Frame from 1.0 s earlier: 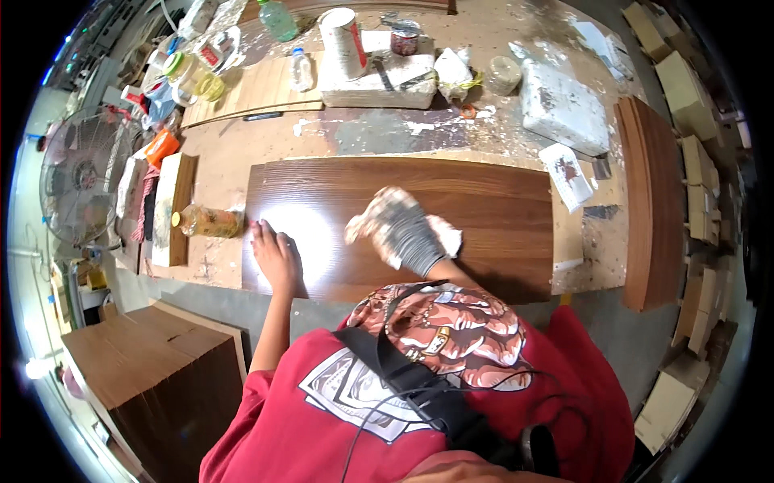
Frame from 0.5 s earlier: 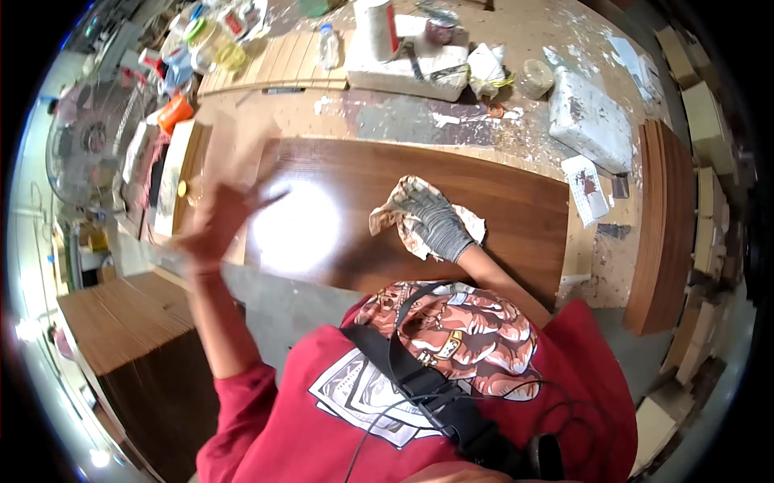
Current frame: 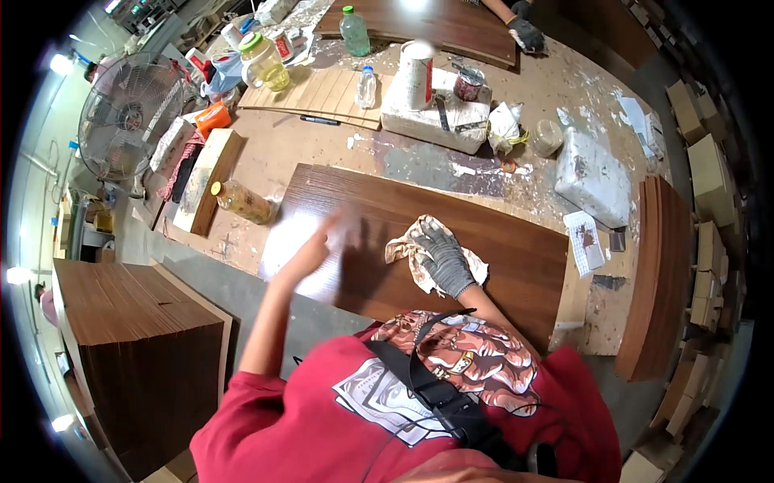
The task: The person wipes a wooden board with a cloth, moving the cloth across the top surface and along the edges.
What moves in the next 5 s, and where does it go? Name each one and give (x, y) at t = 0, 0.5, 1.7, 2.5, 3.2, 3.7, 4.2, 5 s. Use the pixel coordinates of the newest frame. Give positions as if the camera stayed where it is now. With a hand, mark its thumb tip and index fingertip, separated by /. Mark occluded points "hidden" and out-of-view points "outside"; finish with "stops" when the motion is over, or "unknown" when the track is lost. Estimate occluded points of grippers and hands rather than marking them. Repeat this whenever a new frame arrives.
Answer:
stained white cloth: (429, 254) (439, 248) (454, 240) (450, 249) (586, 210) (575, 332) (534, 275) (569, 246)
left hand: (332, 241)/(324, 210) (107, 208)/(144, 128) (148, 97)/(265, 65) (252, 232)/(289, 223) (334, 200)/(372, 211) (364, 218)/(394, 240) (325, 219)/(346, 221) (231, 141)/(277, 118)
right hand: (421, 255)/(413, 234) (422, 252)/(432, 221) (422, 239)/(441, 212) (424, 246)/(435, 224) (582, 228)/(593, 199) (574, 321)/(580, 323) (553, 266)/(553, 255) (560, 235)/(562, 213)

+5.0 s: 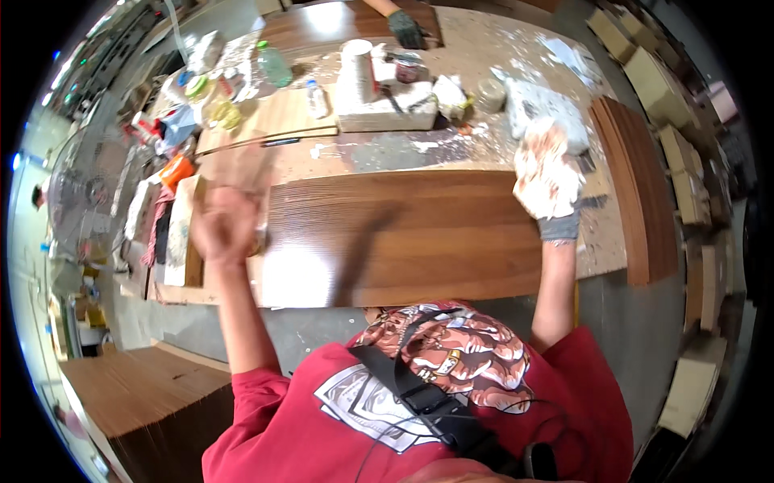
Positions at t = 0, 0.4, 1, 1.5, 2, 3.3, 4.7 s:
stained white cloth: (545, 173) (548, 214) (514, 205) (537, 199) (516, 188) (524, 220) (520, 221)
left hand: (188, 186)/(224, 150) (212, 204)/(239, 173) (258, 206)/(294, 183) (233, 216)/(272, 190) (264, 211)/(299, 193) (318, 229)/(304, 211) outside/(495, 475)
right hand: (533, 165)/(527, 145) (564, 192)/(563, 189) (540, 175)/(533, 180) (556, 176)/(545, 166) (525, 164)/(519, 158) (504, 213)/(512, 193) (503, 213)/(509, 196)

